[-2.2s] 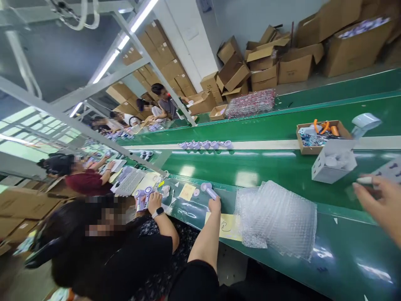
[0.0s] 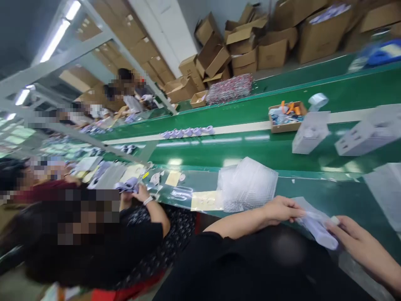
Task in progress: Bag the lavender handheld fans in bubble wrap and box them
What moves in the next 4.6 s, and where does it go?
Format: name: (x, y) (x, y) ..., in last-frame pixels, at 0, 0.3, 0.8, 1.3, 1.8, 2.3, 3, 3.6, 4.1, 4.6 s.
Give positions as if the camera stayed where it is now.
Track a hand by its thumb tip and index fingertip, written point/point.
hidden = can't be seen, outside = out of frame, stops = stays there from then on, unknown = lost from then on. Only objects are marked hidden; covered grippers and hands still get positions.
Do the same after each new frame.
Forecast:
lavender handheld fan: (316, 228) (354, 206) (382, 257) (322, 219) (363, 192) (386, 202) outside hidden hidden hidden
clear bubble wrap bag: (311, 219) (311, 200) (312, 216) (285, 195) (291, 172) (304, 182) (323, 196) hidden hidden hidden
small white carton: hidden outside outside (390, 199) (316, 199) (323, 200) (334, 198) (285, 136) stops
left hand: (307, 212)/(304, 214) (309, 215)/(304, 182) (302, 194)/(289, 189) (270, 174)/(268, 177) (285, 162)/(275, 162) unknown
right hand: (322, 220)/(328, 223) (330, 205)/(326, 204) outside unknown

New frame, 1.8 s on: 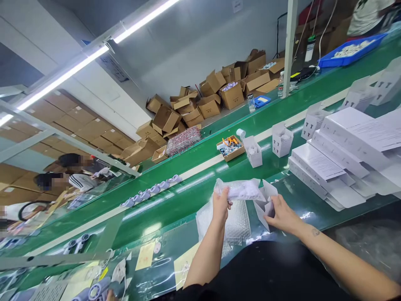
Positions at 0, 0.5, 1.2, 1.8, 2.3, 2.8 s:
lavender handheld fan: (241, 192) (253, 195) (270, 199) hidden hidden hidden
clear bubble wrap bag: (239, 190) (251, 193) (268, 198) hidden hidden hidden
small white carton: (266, 203) (267, 201) (271, 196) (230, 164) stops
right hand: (265, 213)/(266, 198) (267, 206)/(261, 188) (273, 210)/(270, 190) (236, 167)/(230, 157) (246, 203)/(247, 201) (243, 214)/(245, 202)

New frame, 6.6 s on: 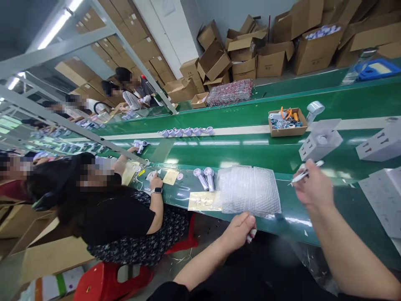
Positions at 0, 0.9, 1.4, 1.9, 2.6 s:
white marker pen: hidden (217, 205) (217, 206) (221, 200) (264, 211)
left hand: (251, 216)/(252, 229) (208, 240)/(215, 247) (206, 239)/(214, 246) (209, 226)/(211, 233) (251, 220)/(246, 224)

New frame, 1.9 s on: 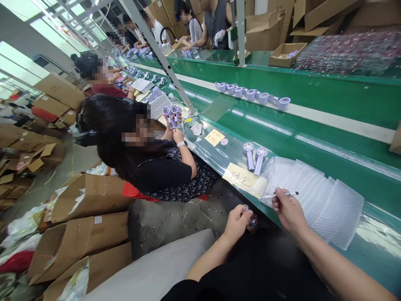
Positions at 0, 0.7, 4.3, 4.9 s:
lavender handheld fan: (260, 160) (260, 160) (355, 230) outside
clear bubble wrap bag: hidden hidden (360, 208) (381, 232)
white marker pen: (279, 196) (375, 259) hidden hidden
left hand: (251, 211)/(249, 217) (337, 253)/(315, 247) (355, 227)/(346, 231) (358, 246)/(351, 240)
right hand: (275, 190)/(275, 195) (369, 253)/(366, 260) (399, 238)/(374, 228) outside

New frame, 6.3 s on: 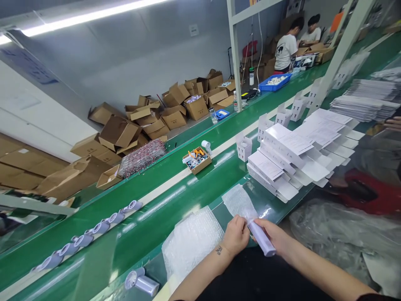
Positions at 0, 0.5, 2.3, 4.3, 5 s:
lavender handheld fan: (260, 236) (265, 237) (203, 217) hidden hidden
lavender handheld fan: (142, 283) (142, 283) (142, 283) (163, 260) (243, 249)
clear bubble wrap bag: (240, 205) (244, 213) (199, 215) hidden hidden
clear bubble wrap bag: hidden hidden hidden (203, 238) (214, 224)
small white carton: (289, 142) (289, 142) (289, 147) (237, 149) (237, 149)
left hand: (241, 224)/(244, 224) (243, 233)/(247, 230) (192, 214)/(190, 210) (164, 261)/(172, 262) (217, 240)/(220, 241)
right hand: (253, 219)/(256, 221) (258, 226)/(259, 227) (287, 163)/(294, 162) unknown

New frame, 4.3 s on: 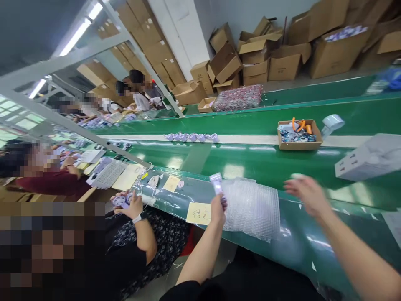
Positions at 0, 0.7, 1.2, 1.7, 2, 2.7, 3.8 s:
lavender handheld fan: (219, 190) (316, 282) (338, 281) (368, 287) (358, 285) (390, 279) (346, 228)
clear bubble wrap bag: (260, 211) (276, 210) (310, 217) (332, 222) (320, 242) (362, 261) (326, 210)
small white carton: hidden outside outside outside outside outside (331, 222)
left hand: (223, 194)/(226, 199) (273, 226)/(274, 229) (304, 240)/(307, 239) (317, 242)/(317, 239) (335, 263)/(333, 259) outside/(363, 249) (339, 218)/(321, 204)

